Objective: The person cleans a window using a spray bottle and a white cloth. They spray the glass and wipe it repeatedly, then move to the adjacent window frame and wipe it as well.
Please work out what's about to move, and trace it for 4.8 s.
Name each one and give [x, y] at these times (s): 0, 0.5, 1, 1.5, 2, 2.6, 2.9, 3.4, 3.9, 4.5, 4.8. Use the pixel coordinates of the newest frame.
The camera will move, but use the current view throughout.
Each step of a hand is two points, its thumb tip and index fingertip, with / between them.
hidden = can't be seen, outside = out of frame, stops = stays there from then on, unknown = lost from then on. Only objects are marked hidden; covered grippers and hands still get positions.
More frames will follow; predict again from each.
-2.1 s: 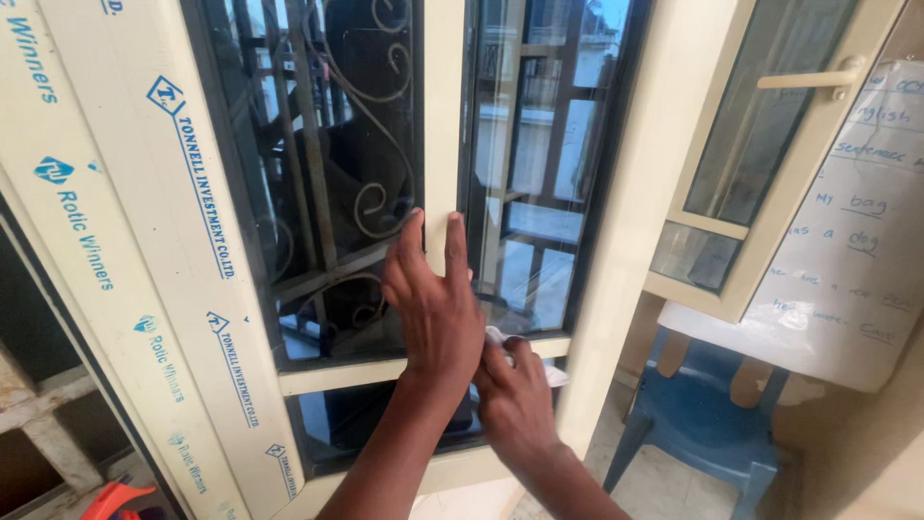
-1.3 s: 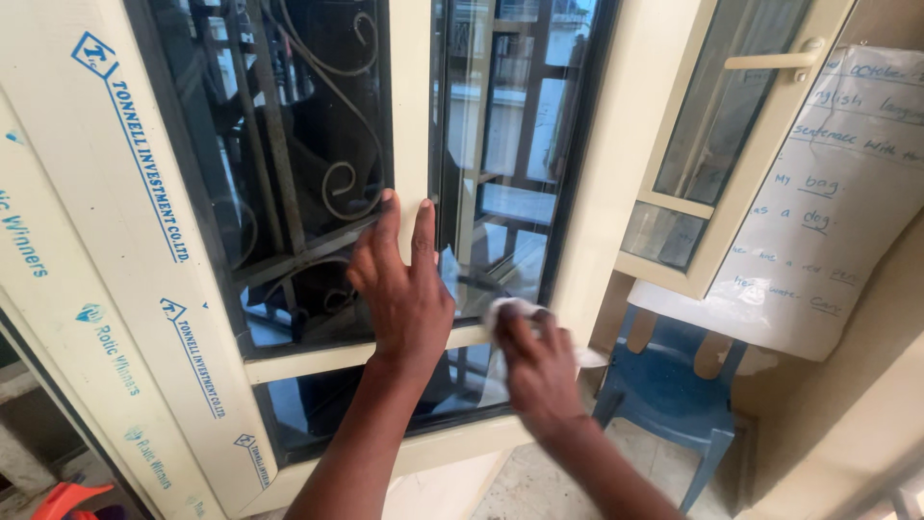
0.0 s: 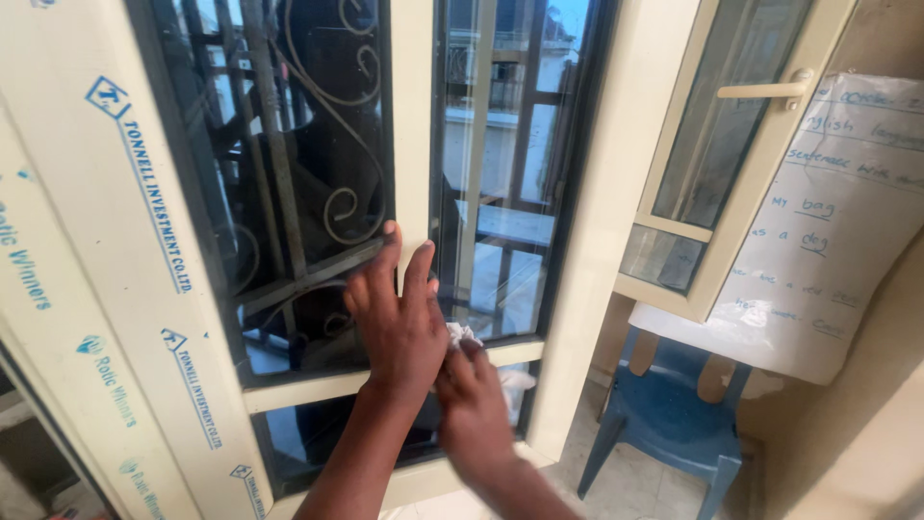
white cloth: [474, 352] [551, 350] [445, 144] [452, 286] [456, 343] [513, 329] [565, 298] [565, 316] [557, 292] [494, 367] [431, 384]
left hand: [427, 283]/[427, 246] [426, 254]/[407, 208] [387, 171]/[373, 128] [426, 278]/[424, 242] [421, 333]/[426, 307] [399, 367]/[416, 321] [400, 366]/[414, 324] [512, 306]/[512, 257] [480, 317]/[483, 295] [468, 339]/[468, 324] [432, 315]/[445, 315]
right hand: [445, 396]/[428, 359] [555, 317]/[535, 287] [448, 163]/[446, 118] [427, 324]/[434, 287] [437, 382]/[425, 352] [471, 380]/[471, 369] [512, 349]/[524, 345] [568, 276]/[549, 232] [557, 313]/[565, 269] [512, 376]/[494, 354] [450, 392]/[429, 374]

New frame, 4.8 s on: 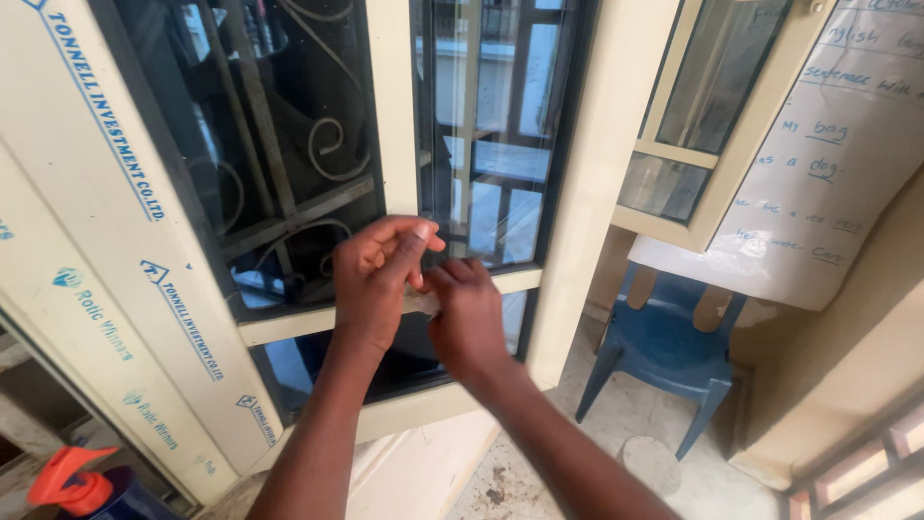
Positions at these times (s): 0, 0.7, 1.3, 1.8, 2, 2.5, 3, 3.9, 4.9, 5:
white cloth: [427, 300] [525, 256] [556, 271] [580, 282] [533, 298] [399, 229] [293, 99] [258, 299] [388, 261] [392, 276]
left hand: [423, 227]/[437, 228] [403, 227]/[417, 236] [392, 241]/[405, 245] [399, 232]/[408, 242] [390, 229]/[401, 238] [374, 230]/[366, 198] [272, 86]/[240, 8] [172, 265]/[86, 251] [203, 283]/[111, 270] [207, 283]/[111, 268]
right hand: [446, 308]/[424, 290] [536, 266]/[527, 239] [440, 304]/[425, 283] [511, 307]/[526, 298] [530, 278]/[497, 267] [400, 254]/[375, 177] [267, 17]/outside [218, 336]/[188, 310] [360, 300]/[352, 285] [369, 319]/[357, 297]

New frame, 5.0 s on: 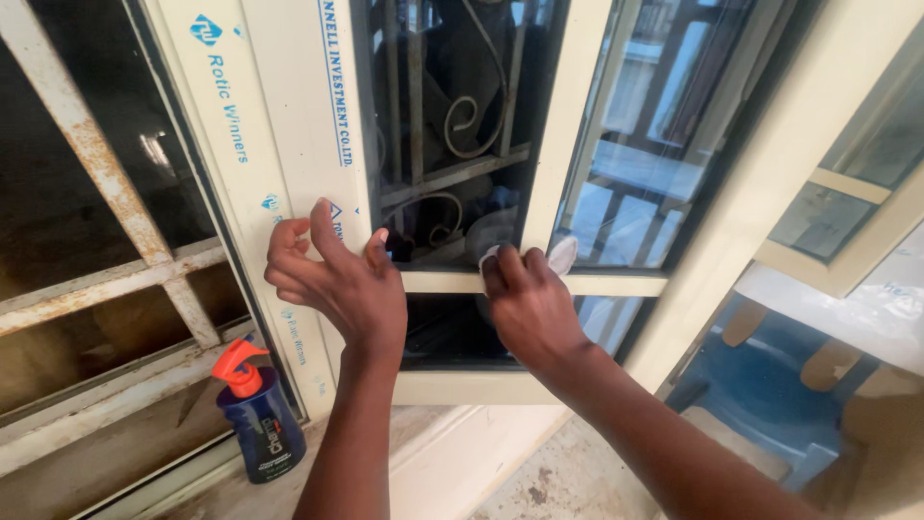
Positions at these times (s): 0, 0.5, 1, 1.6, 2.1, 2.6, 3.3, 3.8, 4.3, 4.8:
white cloth: [531, 257] [439, 343] [495, 285] [426, 335] [578, 307] [602, 267] [640, 371] [742, 162] [699, 23] outside
left hand: [379, 231]/[322, 204] [372, 240]/[319, 200] [375, 232]/[322, 188] [375, 220]/[327, 181] [527, 231]/[520, 213] [582, 246]/[590, 231] [592, 232]/[600, 215] [671, 73]/[675, 44] outside outside
right hand: [502, 293]/[495, 270] [440, 331]/[431, 305] [506, 306]/[495, 269] [410, 312]/[397, 280] [584, 285]/[587, 262] [597, 271]/[605, 261] [623, 329]/[638, 321] [747, 125]/[769, 106] [690, 15]/outside outside

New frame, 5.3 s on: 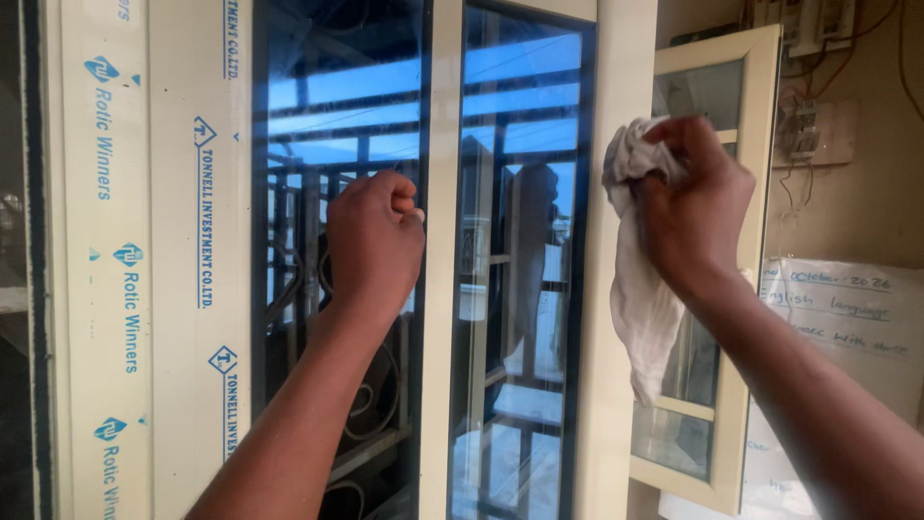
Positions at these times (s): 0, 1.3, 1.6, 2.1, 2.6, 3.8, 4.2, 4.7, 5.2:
white cloth: [640, 238] [509, 142] [512, 110] [541, 110] [537, 144] [485, 270] [538, 159] [503, 175] [533, 189]
left hand: [413, 211]/[413, 195] [472, 13]/outside [476, 3]/outside [470, 32]/outside [465, 27]/outside [462, 26]/[476, 10] [459, 31]/[480, 19] [458, 37]/[478, 22] [329, 49]/[334, 11]
right hand: [653, 174]/[653, 137] [464, 121]/[462, 68] [461, 71]/[460, 15] [529, 60]/[536, 27] [535, 145]/[546, 113] [483, 285]/[476, 259] [531, 162]/[519, 132] [487, 210]/[483, 183] [534, 189]/[500, 180]

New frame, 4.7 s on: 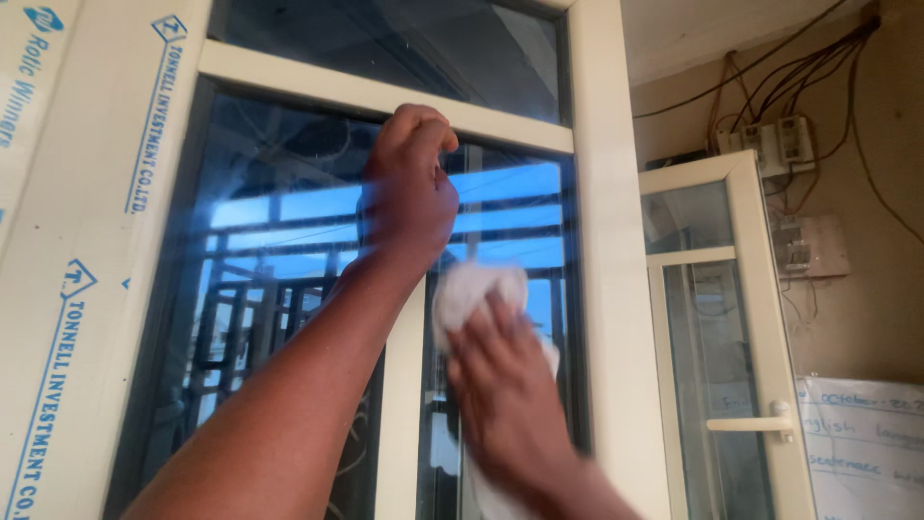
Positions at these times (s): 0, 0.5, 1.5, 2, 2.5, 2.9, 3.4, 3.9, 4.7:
white cloth: [485, 325] [523, 341] [276, 316] [299, 245] [227, 314] [330, 245] [353, 328] [447, 284] [459, 328]
left hand: [426, 169]/[448, 154] [264, 184]/[272, 144] [183, 154]/[209, 112] [173, 118]/[178, 53] [165, 115]/[166, 53] [178, 118]/[184, 72] [226, 134]/[219, 91] [428, 137]/[424, 113] [425, 138]/[429, 116]
right hand: [465, 373]/[460, 335] [525, 340]/[482, 330] [222, 425]/[232, 348] [200, 193]/[214, 106] [188, 421]/[163, 351] [266, 179]/[262, 116] [326, 265]/[302, 221] [410, 218]/[422, 146] [456, 308]/[444, 250]

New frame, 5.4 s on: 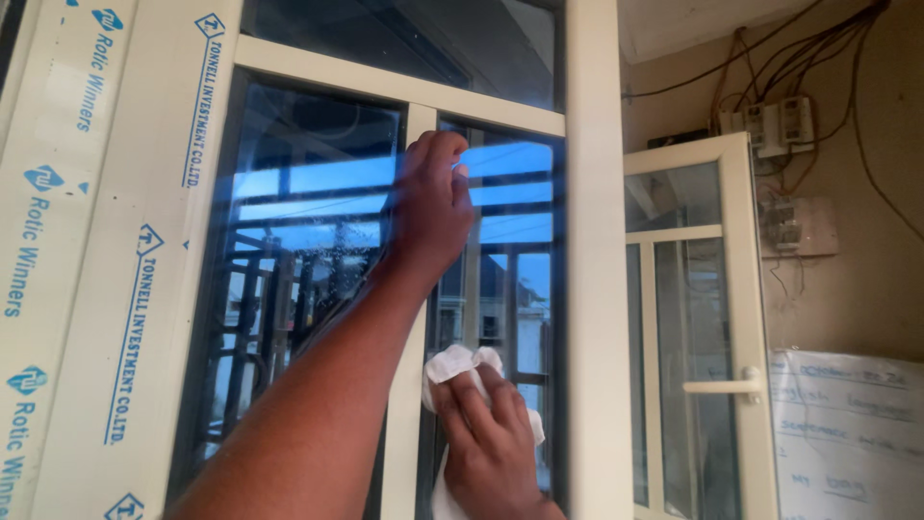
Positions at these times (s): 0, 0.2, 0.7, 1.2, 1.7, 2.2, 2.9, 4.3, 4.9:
white cloth: [465, 393] [465, 434] [518, 274] [460, 419] outside [546, 402] outside outside outside
left hand: [459, 170]/[465, 152] [455, 182]/[462, 163] [462, 232]/[472, 198] [468, 236]/[476, 209] [473, 279]/[489, 244] [465, 320]/[481, 284] outside/[483, 488] outside outside
right hand: [462, 414]/[437, 365] [466, 394]/[437, 362] [498, 167]/[526, 168] [466, 338]/[463, 329] outside [504, 298]/[517, 298] outside outside outside

